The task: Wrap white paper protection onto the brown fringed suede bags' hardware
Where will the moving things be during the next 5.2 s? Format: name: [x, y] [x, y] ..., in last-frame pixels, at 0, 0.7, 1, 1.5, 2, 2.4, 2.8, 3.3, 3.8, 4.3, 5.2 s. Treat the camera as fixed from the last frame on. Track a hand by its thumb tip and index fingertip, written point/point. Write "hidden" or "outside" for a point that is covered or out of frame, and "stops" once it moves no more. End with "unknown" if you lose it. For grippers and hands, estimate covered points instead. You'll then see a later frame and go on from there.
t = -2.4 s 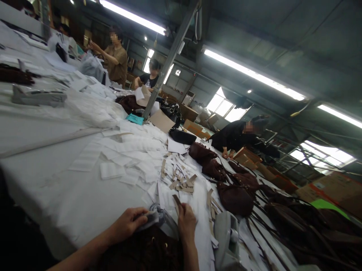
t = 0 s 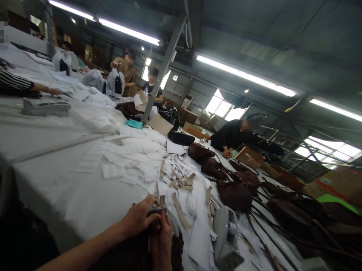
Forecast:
cardboard strip with white paper: [161, 212] [157, 211] [153, 210] [155, 211] [153, 210] [153, 213] [152, 213] [151, 224] [151, 214] [151, 229] [146, 238]
left hand: [156, 214]/[158, 204] [157, 211]/[153, 213] [153, 209]/[151, 211] [155, 212]/[155, 212] [154, 211]/[155, 211] [154, 212]/[153, 213] [153, 212]/[152, 214] [153, 211]/[150, 214] [152, 216]/[149, 218] [150, 220]/[150, 222] [151, 219]/[148, 221]
right hand: [162, 210]/[160, 213] [160, 210]/[157, 216] [153, 214]/[152, 212] [155, 215]/[152, 212] [154, 214]/[154, 216] [155, 216]/[160, 215] [157, 215]/[159, 208] [156, 234]/[149, 222] [155, 219]/[152, 218] [163, 208]/[161, 207] [155, 205]/[154, 207]

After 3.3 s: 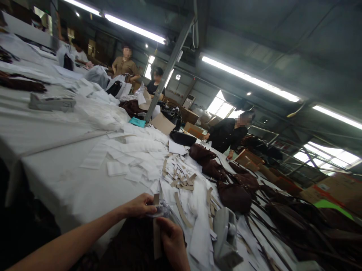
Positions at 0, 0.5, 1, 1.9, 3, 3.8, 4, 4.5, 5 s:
cardboard strip with white paper: [157, 222] [156, 213] [156, 227] [152, 235] [156, 209] [158, 209] [158, 214] [156, 220] [153, 201]
left hand: [159, 210]/[155, 212] [158, 215]/[155, 216] [155, 218]/[156, 220] [156, 217]/[153, 219] [157, 212]/[153, 217] [151, 220]/[151, 222] [151, 223]/[151, 225] [149, 225]/[151, 226] [153, 218]/[148, 223]
right hand: [161, 231]/[155, 220] [160, 217]/[157, 216] [168, 207]/[165, 206] [160, 204]/[159, 206] [159, 213]/[155, 214] [158, 213]/[160, 201] [161, 214]/[157, 205] [161, 214]/[157, 216] [157, 213]/[154, 215]

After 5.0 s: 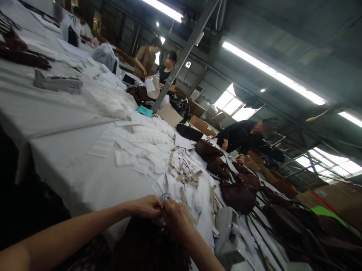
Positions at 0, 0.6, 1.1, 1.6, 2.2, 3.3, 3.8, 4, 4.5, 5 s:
brown fringed suede bag: [153, 245] [150, 231] [154, 238] [154, 242] [155, 235] hidden hidden hidden [157, 241] [159, 246]
cardboard strip with white paper: [163, 198] [160, 179] [164, 199] [163, 204] [163, 208] hidden hidden hidden [154, 205] [162, 204]
left hand: [163, 216]/[157, 220] [160, 182]/[157, 187] [164, 203]/[164, 199] [158, 215]/[166, 203] [161, 213]/[160, 216] unknown
right hand: [167, 210]/[163, 212] [171, 212]/[165, 215] [167, 200]/[164, 201] [163, 210]/[162, 213] [165, 208]/[162, 212] [164, 205]/[163, 210] unknown

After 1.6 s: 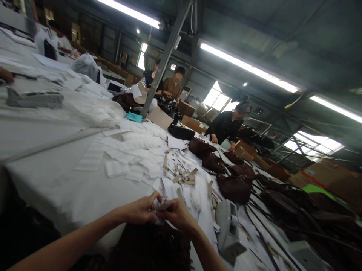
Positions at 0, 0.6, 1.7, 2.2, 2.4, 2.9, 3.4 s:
brown fringed suede bag: [152, 248] [152, 241] hidden hidden hidden [156, 247] [157, 252]
cardboard strip with white paper: [158, 209] [159, 212] hidden hidden hidden [150, 211] [157, 208]
left hand: [154, 220]/[161, 206] [156, 218]/[156, 221] unknown

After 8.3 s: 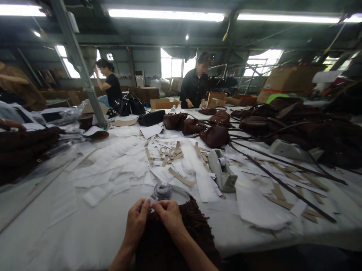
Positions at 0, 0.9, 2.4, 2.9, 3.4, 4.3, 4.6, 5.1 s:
brown fringed suede bag: [170, 242] [175, 239] hidden hidden [170, 216] [168, 257] [172, 258] [169, 236]
cardboard strip with white paper: [151, 202] [146, 196] hidden hidden hidden [135, 205] stops
left hand: [150, 200]/[151, 208] [144, 194]/[143, 200] unknown
right hand: [153, 202]/[152, 212] [161, 195]/[159, 198] unknown

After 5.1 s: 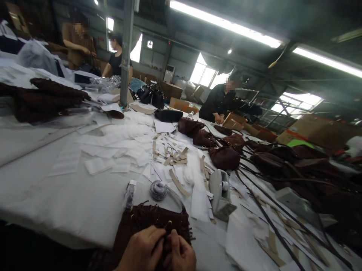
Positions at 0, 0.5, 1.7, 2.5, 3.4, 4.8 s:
brown fringed suede bag: [153, 235] [149, 244] [146, 216] [144, 239] [147, 240] [143, 241]
white protective paper sheet: hidden hidden [127, 162] [154, 233] [156, 224] [161, 220]
left hand: [161, 238]/[168, 237] [134, 250]/[139, 225] [132, 156]/[131, 153] [157, 232]/[161, 227] [160, 217]/[163, 217] [160, 222]/[163, 220]
right hand: [172, 227]/[165, 242] [165, 223]/[158, 227] [163, 206]/[158, 208] [164, 211]/[160, 210] [171, 225]/[170, 224] [167, 222]/[165, 220]

